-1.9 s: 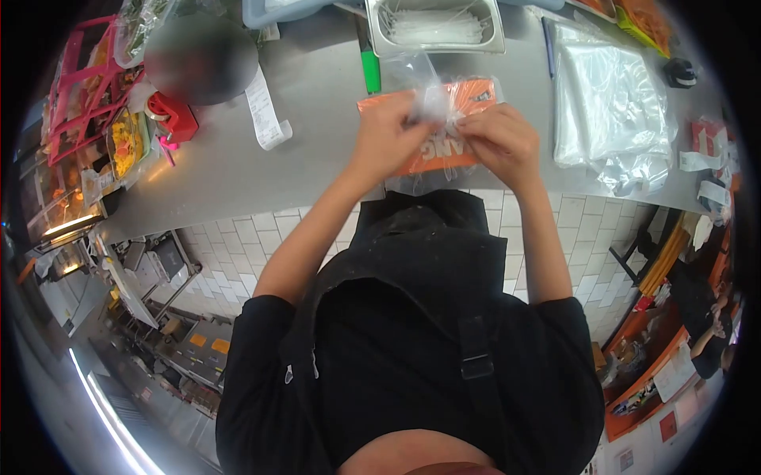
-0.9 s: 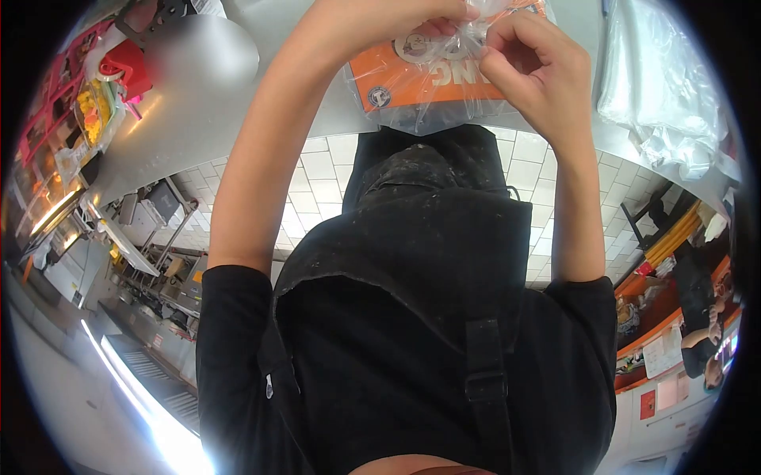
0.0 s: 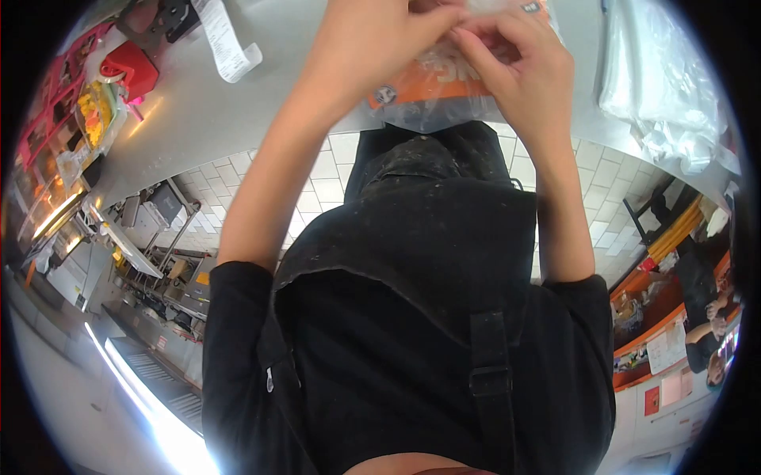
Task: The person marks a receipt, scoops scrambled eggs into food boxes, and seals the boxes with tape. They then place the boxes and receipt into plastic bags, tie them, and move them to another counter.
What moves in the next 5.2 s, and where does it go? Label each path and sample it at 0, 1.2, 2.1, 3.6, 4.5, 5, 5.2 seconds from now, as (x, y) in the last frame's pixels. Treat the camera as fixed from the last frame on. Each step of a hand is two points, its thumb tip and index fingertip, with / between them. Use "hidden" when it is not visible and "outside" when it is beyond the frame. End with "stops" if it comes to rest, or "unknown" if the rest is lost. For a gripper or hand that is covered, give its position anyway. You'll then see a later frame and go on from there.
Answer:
orange food box in a clear plastic bag: (442, 71) (473, 46) (473, 46) (473, 46) (473, 46) (473, 38) (460, 28)
long white paper receipt: (225, 42) (166, 143) (171, 124) (368, 67) (368, 67) (378, 55) (373, 34)
left hand: (455, 19)/(446, 5) (167, 148)/(171, 134) (165, 84)/(174, 75) (131, 105)/(135, 91) (157, 76)/(163, 74) outside outside
right hand: (464, 33)/(479, 28) (161, 127)/(169, 110) (197, 140)/(197, 136) (127, 106)/(127, 98) (197, 138)/(194, 134) (429, 108)/(466, 96) (433, 104)/(484, 98)

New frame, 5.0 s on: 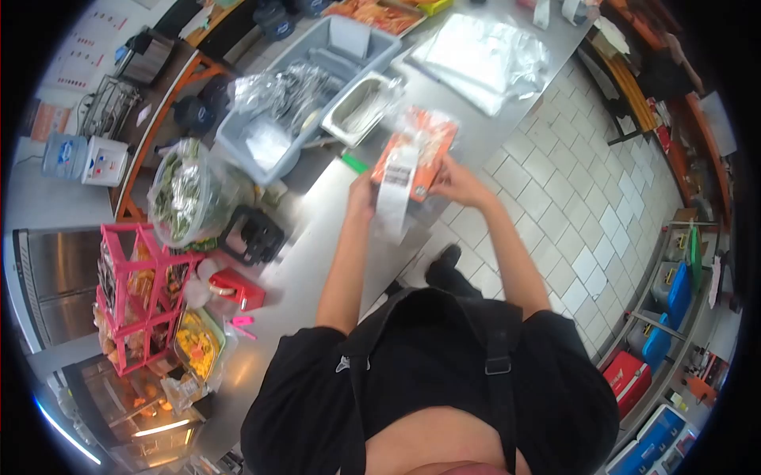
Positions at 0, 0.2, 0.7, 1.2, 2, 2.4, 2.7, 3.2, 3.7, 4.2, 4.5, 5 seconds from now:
orange food box in a clear plastic bag: (419, 152) (412, 156) (423, 153) (534, 31) (560, 13) (560, 13) hidden hidden hidden hidden hidden hidden
left hand: (372, 166)/(375, 165) (370, 176)/(368, 172) (416, 110)/(403, 119) outside/(519, 8) unknown
right hand: (431, 186)/(437, 169) (431, 186)/(445, 166) (525, 222)/(530, 210) (607, 218)/(606, 221) (632, 156)/(630, 158) (625, 119)/(624, 120) (606, 177)/(606, 179) (631, 101)/(630, 104) (626, 132)/(625, 137) (619, 126)/(618, 131) (628, 118)/(627, 123) (625, 100)/(624, 105)

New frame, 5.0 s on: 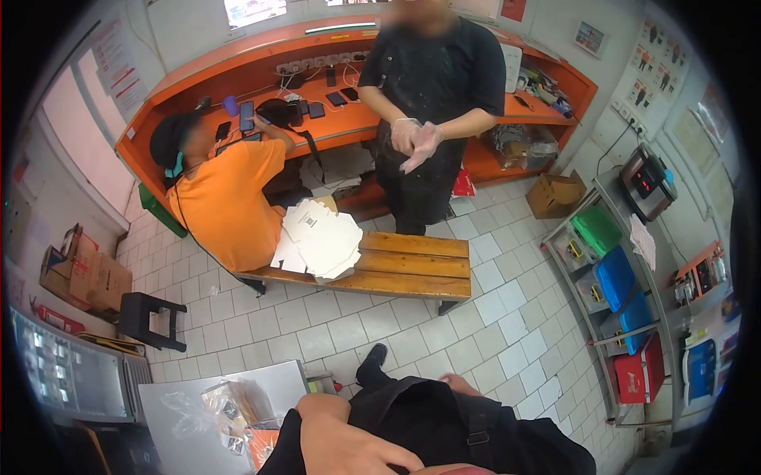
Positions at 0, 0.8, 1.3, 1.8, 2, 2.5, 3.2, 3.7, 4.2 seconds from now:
left hand: outside outside outside outside outside outside (356, 396)/(351, 392) (354, 385)/(351, 382) (352, 395)/(347, 388)
right hand: (438, 382)/(441, 379) (444, 383)/(445, 378) (452, 386)/(454, 380) (449, 385)/(451, 379) (446, 380)/(448, 375) (449, 391)/(452, 384) (439, 397)/(442, 391) (446, 408)/(447, 404) (480, 397)/(477, 398)

